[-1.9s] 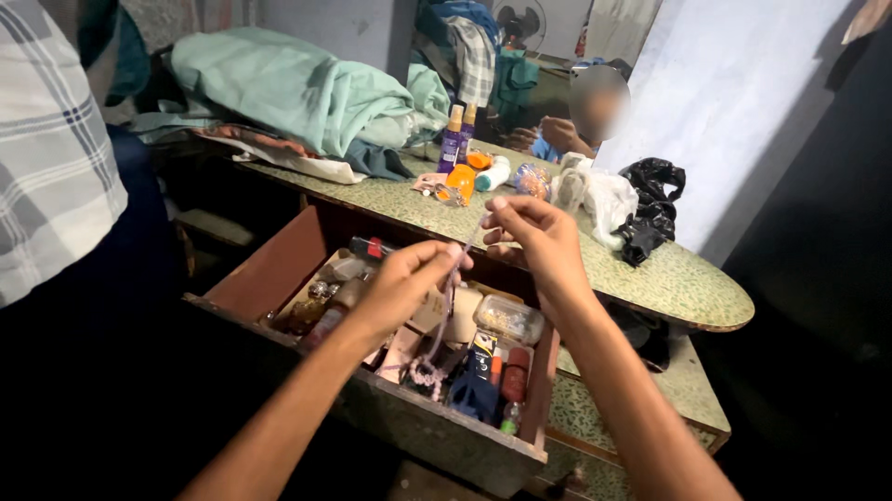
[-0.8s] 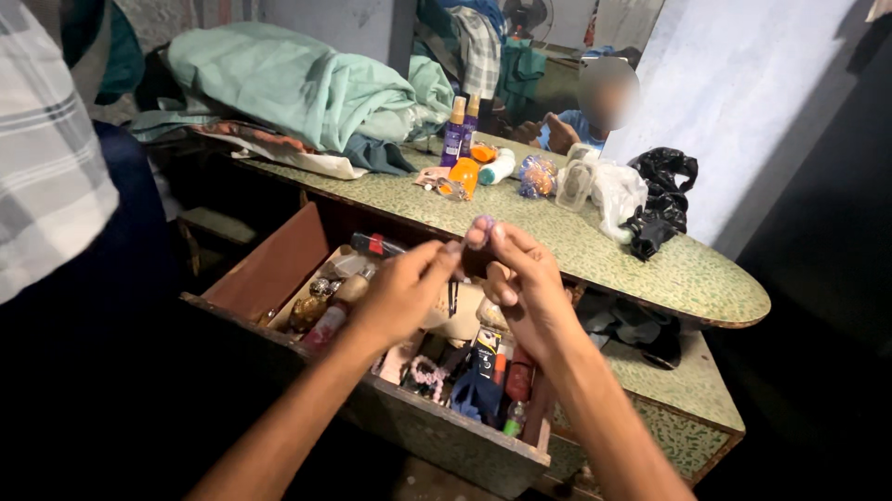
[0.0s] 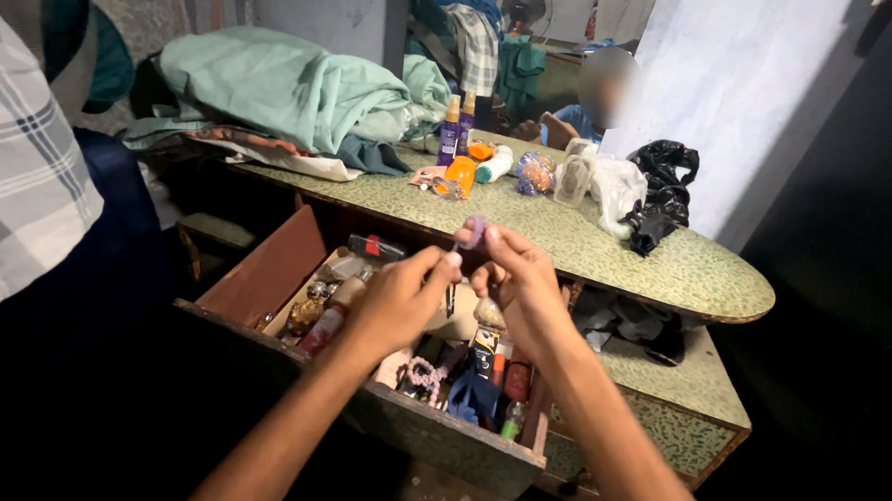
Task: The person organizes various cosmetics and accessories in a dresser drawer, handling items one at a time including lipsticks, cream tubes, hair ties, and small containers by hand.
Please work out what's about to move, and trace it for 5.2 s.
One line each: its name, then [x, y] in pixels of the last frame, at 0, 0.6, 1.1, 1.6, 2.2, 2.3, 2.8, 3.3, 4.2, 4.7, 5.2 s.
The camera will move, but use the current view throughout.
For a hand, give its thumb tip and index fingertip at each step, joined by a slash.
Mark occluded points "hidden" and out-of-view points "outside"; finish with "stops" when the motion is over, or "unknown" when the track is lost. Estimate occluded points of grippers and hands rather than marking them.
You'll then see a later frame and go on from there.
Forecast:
purple ribbon band: [474, 231] [462, 266] [461, 242] [452, 247] [456, 254] [435, 252] [319, 256] [328, 266] [314, 301] [300, 317] [300, 317]
left hand: [453, 259]/[447, 271] [435, 243]/[429, 257] [450, 267]/[451, 259] [446, 251]/[462, 260] [434, 249]/[451, 260] [421, 244]/[434, 252] [321, 252]/[319, 254] [321, 276]/[316, 269] [299, 320]/[299, 315] [294, 319]/[302, 311] [313, 296]/[307, 293]
right hand: [492, 234]/[468, 230] [481, 260]/[461, 265] [473, 255]/[458, 238] [468, 285]/[452, 257] [468, 281]/[464, 266] [465, 282]/[464, 269] [450, 313]/[453, 309] [452, 311]/[453, 305] [445, 306]/[445, 296] [450, 305]/[446, 297] [449, 303]/[455, 299]

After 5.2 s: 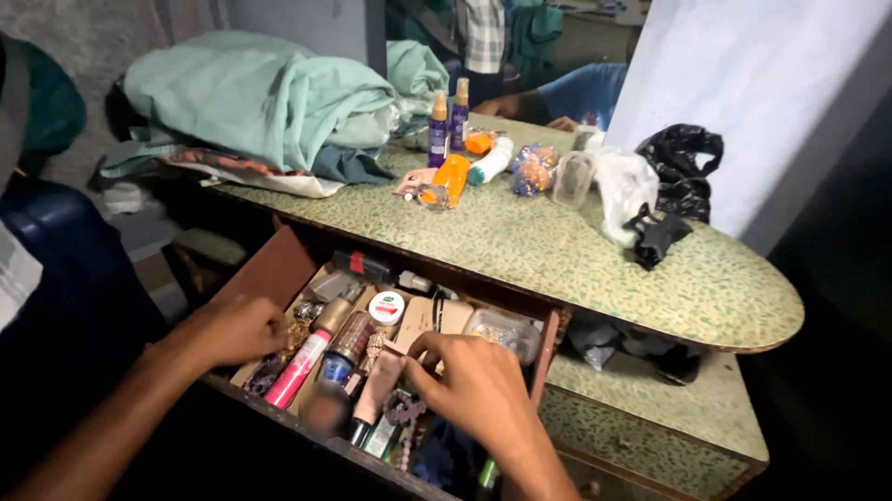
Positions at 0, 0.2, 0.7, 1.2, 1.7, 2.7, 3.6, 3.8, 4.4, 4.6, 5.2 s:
grey strap with metal charm: [432, 198] [432, 198] [434, 196] [435, 194] [437, 192] [475, 225] [437, 264] [432, 267] [394, 284] [379, 280] [432, 354]
left hand: [287, 343]/[283, 338] [358, 284]/[349, 276] [439, 202]/[430, 195] [436, 198]/[422, 191] [443, 154]/[441, 170] [476, 129]/[480, 137] [418, 222]/[425, 227] [398, 207]/[410, 208] [289, 202]/[305, 199] [270, 209]/[287, 205] [436, 323]/[440, 326]
right hand: [409, 366]/[420, 357] [408, 367]/[419, 357] [414, 361]/[423, 351] [415, 362]/[421, 355] [416, 360]/[425, 356] [428, 349]/[437, 346] [412, 343]/[426, 298] [401, 357]/[409, 334] [445, 306]/[440, 321] [456, 301]/[449, 317] [465, 297]/[454, 313]

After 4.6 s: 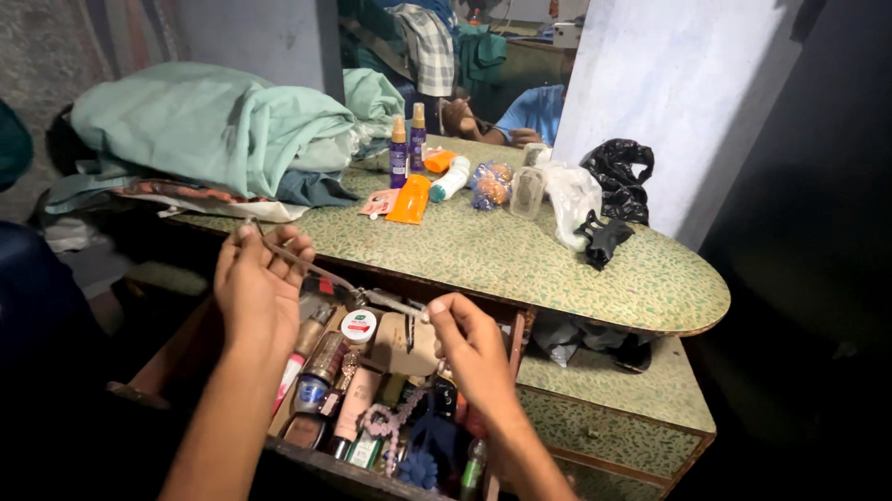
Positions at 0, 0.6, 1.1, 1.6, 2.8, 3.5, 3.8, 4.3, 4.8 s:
grey strap with metal charm: [355, 292] [409, 361] [352, 297] [379, 301] [413, 307] [434, 320] [433, 317] [409, 323] [441, 304]
left hand: [246, 227]/[262, 223] [416, 327]/[420, 331] [302, 250]/[318, 263] [364, 269]/[360, 278] [395, 341]/[393, 303] [418, 346]/[427, 355] [416, 343]/[436, 350] [401, 285]/[398, 307] [408, 333]/[403, 362]
right hand: [434, 305]/[428, 321] [443, 300]/[433, 317] [427, 309]/[427, 337] [440, 308]/[428, 291] [462, 294]/[446, 283] [463, 293]/[461, 275] [442, 305]/[438, 287] [425, 329]/[414, 346] [460, 295]/[437, 295]

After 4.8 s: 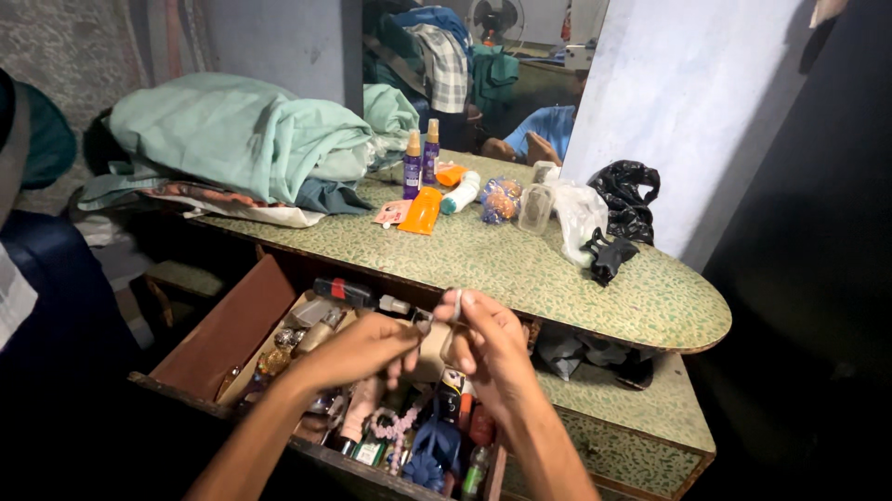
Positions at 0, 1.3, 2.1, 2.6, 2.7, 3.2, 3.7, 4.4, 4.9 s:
grey strap with metal charm: [450, 309] [419, 295] [491, 293] [459, 280] [447, 293] [401, 278] [425, 279] [479, 268] [429, 285]
left hand: [417, 337]/[411, 365] [385, 245]/[405, 253] [451, 321]/[440, 373] [444, 287]/[453, 347] [430, 229]/[434, 270] [349, 202]/[341, 228] [346, 268]/[337, 293] [445, 367]/[439, 364] [436, 327]/[433, 290]
right hand: [469, 300]/[448, 300] [434, 302]/[425, 309] [554, 244]/[530, 235] [472, 285]/[465, 270] [460, 297]/[452, 294] [462, 303]/[457, 324] [497, 276]/[471, 286] [495, 246]/[478, 231] [442, 276]/[419, 276]

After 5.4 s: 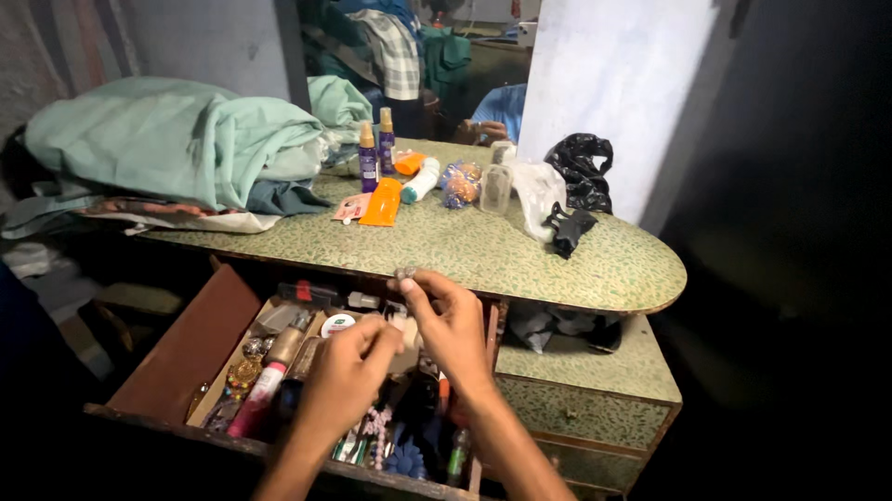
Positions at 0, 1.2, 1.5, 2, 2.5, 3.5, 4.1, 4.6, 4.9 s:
grey strap with metal charm: [403, 283] [402, 302] [409, 300] [409, 310] [427, 288] [413, 300] [385, 319] [401, 306] [343, 297]
left hand: [396, 328]/[400, 336] [363, 301]/[363, 326] [370, 306]/[366, 334] [354, 305]/[354, 336] [402, 335]/[394, 362] [377, 335]/[371, 307] [338, 301]/[344, 296] [331, 312]/[339, 310] [241, 311]/[257, 304]
right hand: [406, 285]/[399, 281] [422, 288]/[416, 315] [434, 280]/[431, 301] [434, 282]/[413, 299] [445, 263]/[429, 255] [436, 285]/[425, 293] [402, 308]/[388, 337] [449, 273]/[436, 280] [473, 266]/[459, 278]

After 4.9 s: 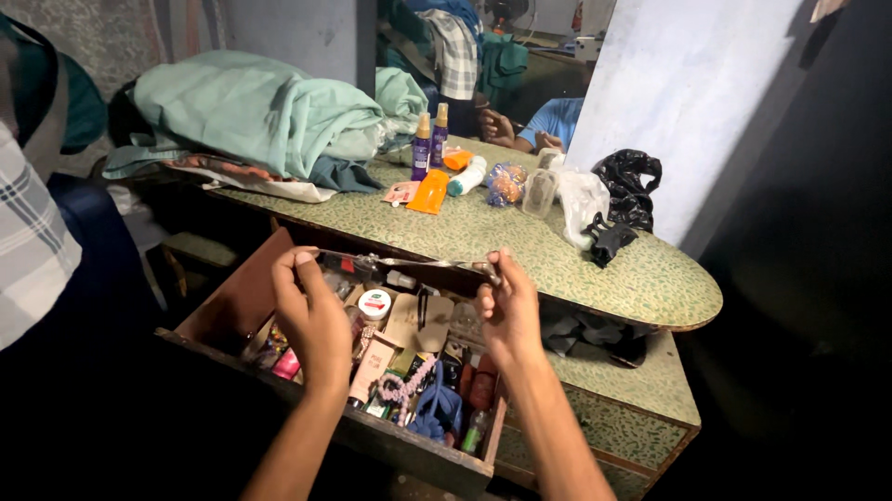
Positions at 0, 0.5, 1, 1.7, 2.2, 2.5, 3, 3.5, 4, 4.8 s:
grey strap with metal charm: [390, 262] [424, 260] [446, 260] [423, 275] [460, 241] [459, 257] [435, 265] [462, 261] [465, 253] [460, 273]
left hand: [303, 258]/[316, 255] [359, 265]/[372, 249] [430, 287]/[439, 298] [416, 236]/[394, 247] [438, 274]/[444, 293] [434, 305]/[445, 322] [418, 189]/[418, 212] [430, 284]/[417, 323] [433, 297]/[438, 335] [396, 222]/[391, 246]
right hand: [511, 252]/[496, 262] [481, 234]/[468, 242] [489, 230]/[467, 235] [452, 286]/[443, 310] [505, 209]/[478, 209] [500, 210]/[479, 206] [457, 284]/[438, 300] [520, 208]/[496, 206] [488, 235]/[472, 231] [480, 276]/[453, 292]

